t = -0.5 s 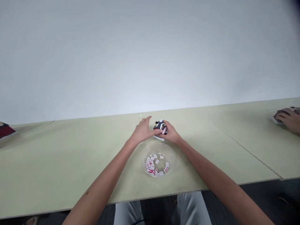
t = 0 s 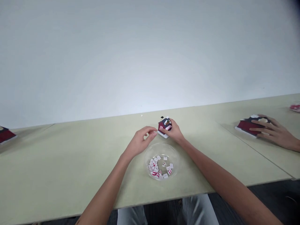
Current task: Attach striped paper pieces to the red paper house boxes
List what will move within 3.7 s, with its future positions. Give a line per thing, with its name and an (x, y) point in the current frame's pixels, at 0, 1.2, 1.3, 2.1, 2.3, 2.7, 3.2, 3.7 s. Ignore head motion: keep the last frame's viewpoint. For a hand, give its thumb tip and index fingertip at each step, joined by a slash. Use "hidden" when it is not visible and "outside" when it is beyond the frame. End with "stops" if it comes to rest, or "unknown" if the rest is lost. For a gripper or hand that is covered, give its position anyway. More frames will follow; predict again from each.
red paper house box with dark roof: (165, 127) (157, 128) (157, 128) (158, 128) (158, 129) (158, 128) (160, 130) (154, 133)
small red-and-white striped paper piece: (156, 131) (156, 130) (157, 131) (157, 130) (157, 131) (157, 131) (160, 135) (162, 135)
left hand: (156, 134)/(159, 132) (157, 131)/(158, 132) (157, 131)/(158, 132) (158, 131)/(158, 132) (158, 132)/(159, 132) (158, 132)/(158, 133) (161, 136)/(156, 130) (165, 139)/(164, 124)
right hand: (161, 129)/(166, 119) (164, 124)/(162, 121) (164, 124)/(163, 122) (165, 124)/(164, 122) (165, 124)/(164, 123) (164, 124)/(163, 123) (165, 125)/(160, 125) (162, 123)/(161, 116)

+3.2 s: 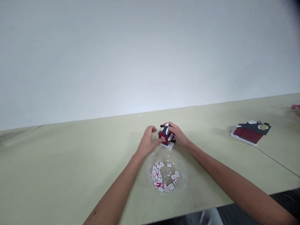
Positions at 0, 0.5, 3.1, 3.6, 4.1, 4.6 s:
red paper house box with dark roof: (166, 136) (163, 135) outside stops
red paper house box with dark roof: (250, 133) (250, 133) (250, 133) (250, 133) (245, 131) (197, 127)
left hand: (163, 139)/(158, 132) (168, 142)/(167, 125) (88, 139)/(79, 129) (166, 161)/(169, 160) (167, 165)/(169, 166) (153, 132)/(154, 132)
right hand: (168, 127)/(162, 126) (164, 125)/(163, 117) (168, 131)/(166, 132) (256, 134)/(264, 126) (246, 131)/(256, 120) (196, 126)/(201, 118)

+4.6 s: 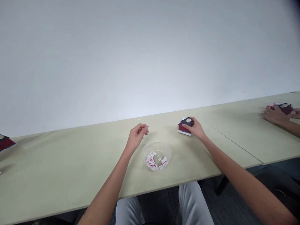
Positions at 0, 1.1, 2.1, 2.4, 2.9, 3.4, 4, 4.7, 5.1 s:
red paper house box with dark roof: (186, 126) (152, 133) (154, 132) (154, 132) stops
right hand: (183, 124)/(187, 118) (152, 136)/(151, 124) (153, 134)/(154, 124) (153, 134)/(154, 123) (154, 134)/(154, 123) (153, 134)/(153, 123) stops

